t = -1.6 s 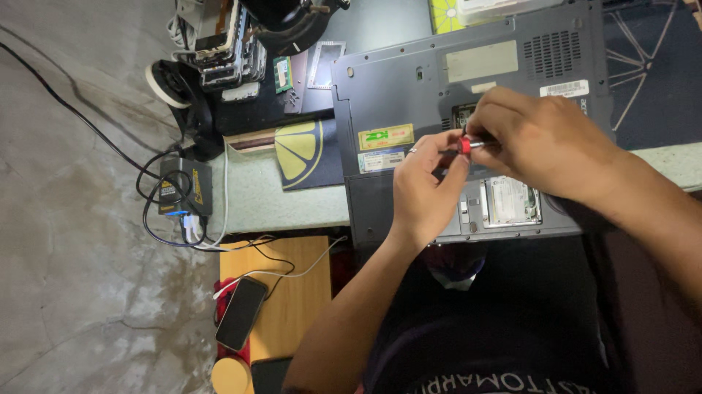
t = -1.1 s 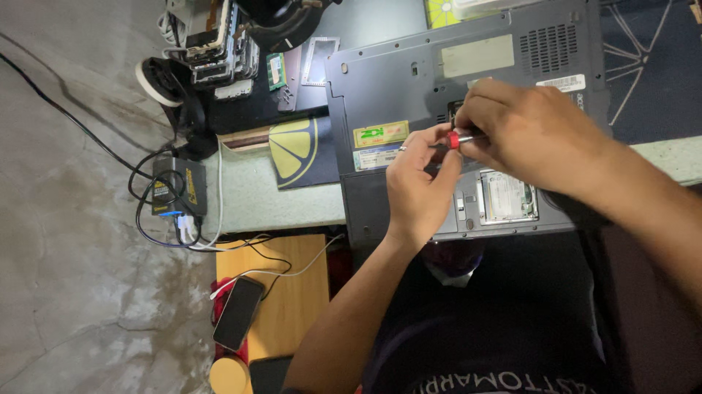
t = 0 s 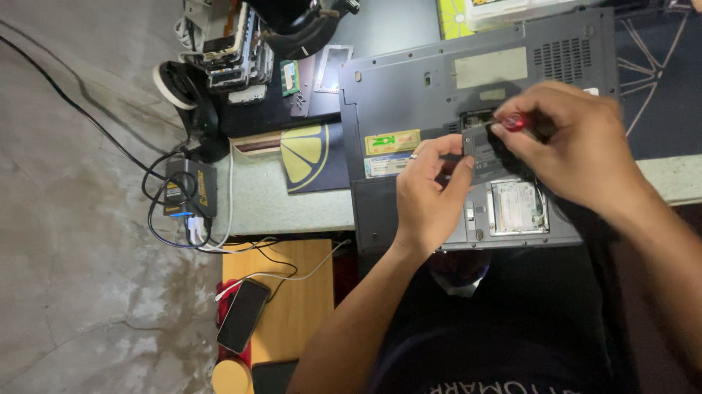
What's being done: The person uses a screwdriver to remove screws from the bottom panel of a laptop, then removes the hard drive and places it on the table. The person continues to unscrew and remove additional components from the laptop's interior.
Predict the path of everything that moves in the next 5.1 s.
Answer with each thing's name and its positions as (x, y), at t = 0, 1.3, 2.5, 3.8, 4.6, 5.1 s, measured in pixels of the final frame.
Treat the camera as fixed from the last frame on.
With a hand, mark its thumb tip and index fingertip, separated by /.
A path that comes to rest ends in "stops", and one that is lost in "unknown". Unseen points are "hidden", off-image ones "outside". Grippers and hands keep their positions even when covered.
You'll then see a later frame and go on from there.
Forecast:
red-capped metal screwdriver: (511, 124) (507, 164) (508, 164) (636, 166) (622, 207) (545, 214)
small gray cover panel: (490, 151) (414, 119) (308, 64) (305, 56) stops
left hand: (470, 159)/(467, 144) (394, 145)/(385, 131) (284, 63)/(281, 65) (485, 243)/(485, 195) stops
right hand: (498, 127)/(501, 116) (476, 183)/(505, 164) (476, 186)/(509, 171) (632, 157)/(621, 162) (610, 203)/(652, 183) (525, 220)/(536, 209)

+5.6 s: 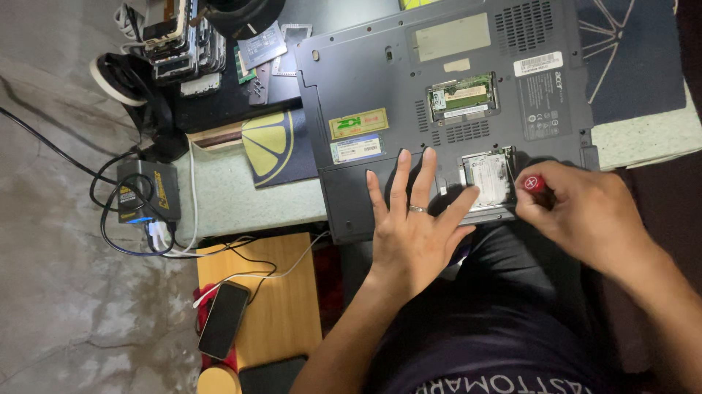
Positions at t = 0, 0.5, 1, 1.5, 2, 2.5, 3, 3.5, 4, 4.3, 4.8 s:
red-capped metal screwdriver: (531, 185) (512, 162) (504, 147) (511, 141) (509, 140) (558, 205) (564, 221) (570, 217) (565, 184) (540, 165) (499, 159)
left hand: (473, 229)/(473, 190) (465, 226)/(484, 211) (461, 226)/(485, 211) (461, 231)/(484, 211) (462, 231)/(487, 212) (463, 227)/(483, 214) (466, 227)/(484, 214) (468, 226)/(474, 209) (467, 224)/(479, 210) stops
right hand: (519, 196)/(526, 183) (506, 172)/(500, 150) (492, 161)/(494, 137) (492, 158)/(494, 137) (495, 150)/(494, 136) (516, 210)/(505, 179) (528, 197)/(507, 181) (533, 189)/(510, 178) (523, 188)/(514, 178) (508, 172)/(515, 153) (487, 170)/(489, 159)

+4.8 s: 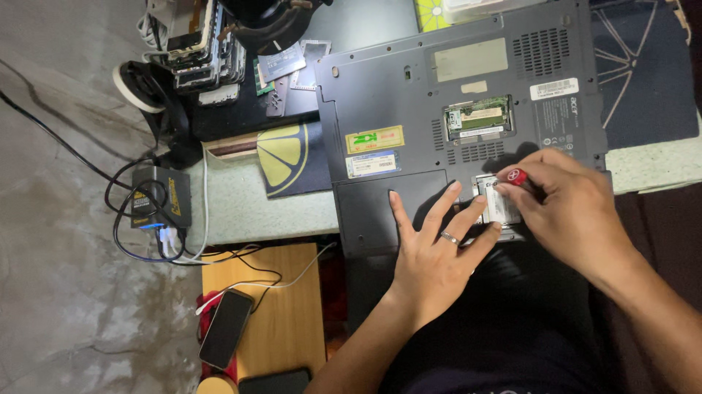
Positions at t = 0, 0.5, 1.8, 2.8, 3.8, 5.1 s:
red-capped metal screwdriver: (514, 178) (509, 170) (528, 196) (557, 154) (564, 199) (542, 189)
left hand: (483, 244)/(493, 231) (481, 246)/(493, 231) (483, 244)/(495, 231) (482, 246)/(492, 229) (482, 242)/(489, 230) (482, 246)/(479, 232)
right hand: (503, 188)/(504, 178) (499, 182)/(509, 178) (522, 198)/(528, 186) (545, 163)/(541, 147) (544, 216)/(536, 194) (523, 195)/(531, 199)

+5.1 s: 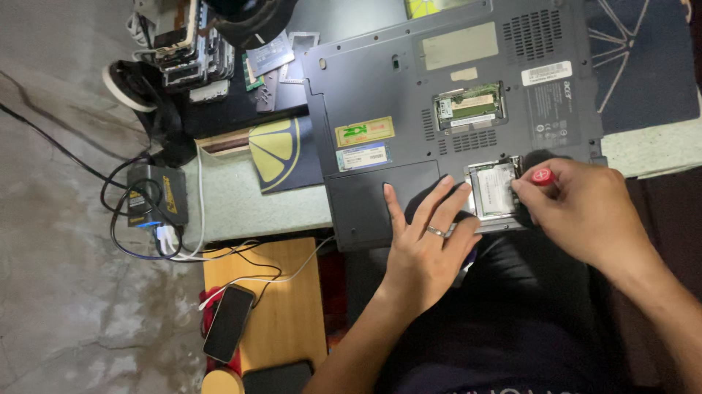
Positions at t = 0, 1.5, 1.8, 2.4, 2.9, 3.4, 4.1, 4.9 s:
red-capped metal screwdriver: (539, 178) (531, 204) (534, 208) (534, 202) (537, 208) (533, 199) (533, 199) (574, 142)
white-labeled laptop card (drive): (495, 189) (499, 192) (500, 192) (501, 193) (503, 194) (500, 192) (503, 194) (533, 151)
left hand: (477, 238)/(474, 225) (477, 236)/(477, 227) (476, 237)/(476, 229) (477, 234)/(478, 227) (478, 237)/(478, 228) (482, 165)/(474, 159) (481, 168)/(473, 161) (452, 245)/(456, 187)
right hand: (519, 185)/(528, 189) (513, 225)/(505, 159) (515, 223)/(506, 162) (517, 223)/(509, 170) (519, 223)/(512, 171) (519, 221)/(528, 181) (516, 224)/(536, 189) (576, 162)/(560, 151)

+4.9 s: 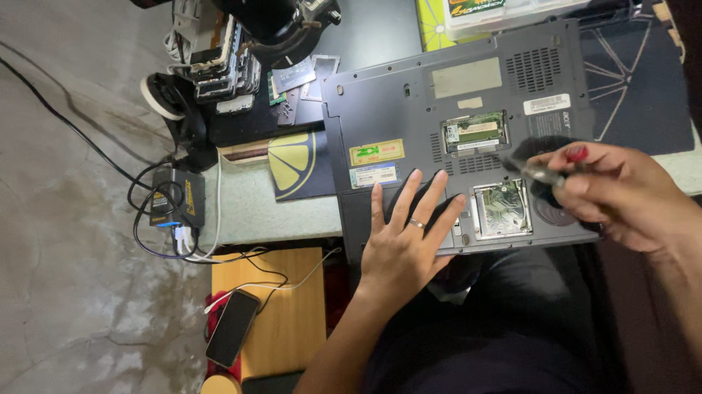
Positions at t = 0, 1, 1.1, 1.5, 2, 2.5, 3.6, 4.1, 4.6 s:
red-capped metal screwdriver: (573, 166) (575, 167) (567, 167) (399, 37) (477, 98) (564, 167) (580, 192) (566, 182) (530, 185)
white-labeled laptop card (drive): (534, 172) (544, 116) (533, 117) (360, 60) (348, 45) stops
right hand: (574, 185)/(559, 174) (593, 116)/(551, 132) (574, 116)/(536, 125) (377, 79)/(391, 59) (363, 38)/(381, 35) (547, 182)/(535, 172) (562, 200)/(597, 164) (548, 196)/(571, 162) (528, 205)/(566, 196)

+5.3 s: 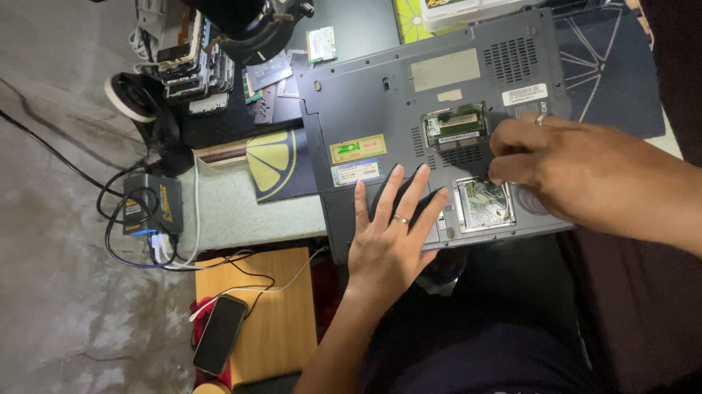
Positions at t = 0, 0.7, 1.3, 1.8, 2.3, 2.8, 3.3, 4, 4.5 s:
red-capped metal screwdriver: (505, 175) (500, 173) (501, 171) (503, 172) (507, 173) (546, 170) (560, 209) (550, 215) hidden
left hand: (437, 255)/(446, 193) (475, 195)/(469, 167) (472, 182)/(479, 176) (479, 190)/(475, 181) (479, 191)/(477, 183) (483, 188)/(470, 185) (478, 188)/(463, 185) stops
right hand: (504, 182)/(488, 167) (504, 184)/(494, 160) (516, 186)/(521, 171) (518, 189)/(502, 162) (515, 188)/(513, 163) (549, 179)/(554, 158) (546, 219)/(554, 200) (534, 228)/(544, 208) (542, 239)/(519, 235)

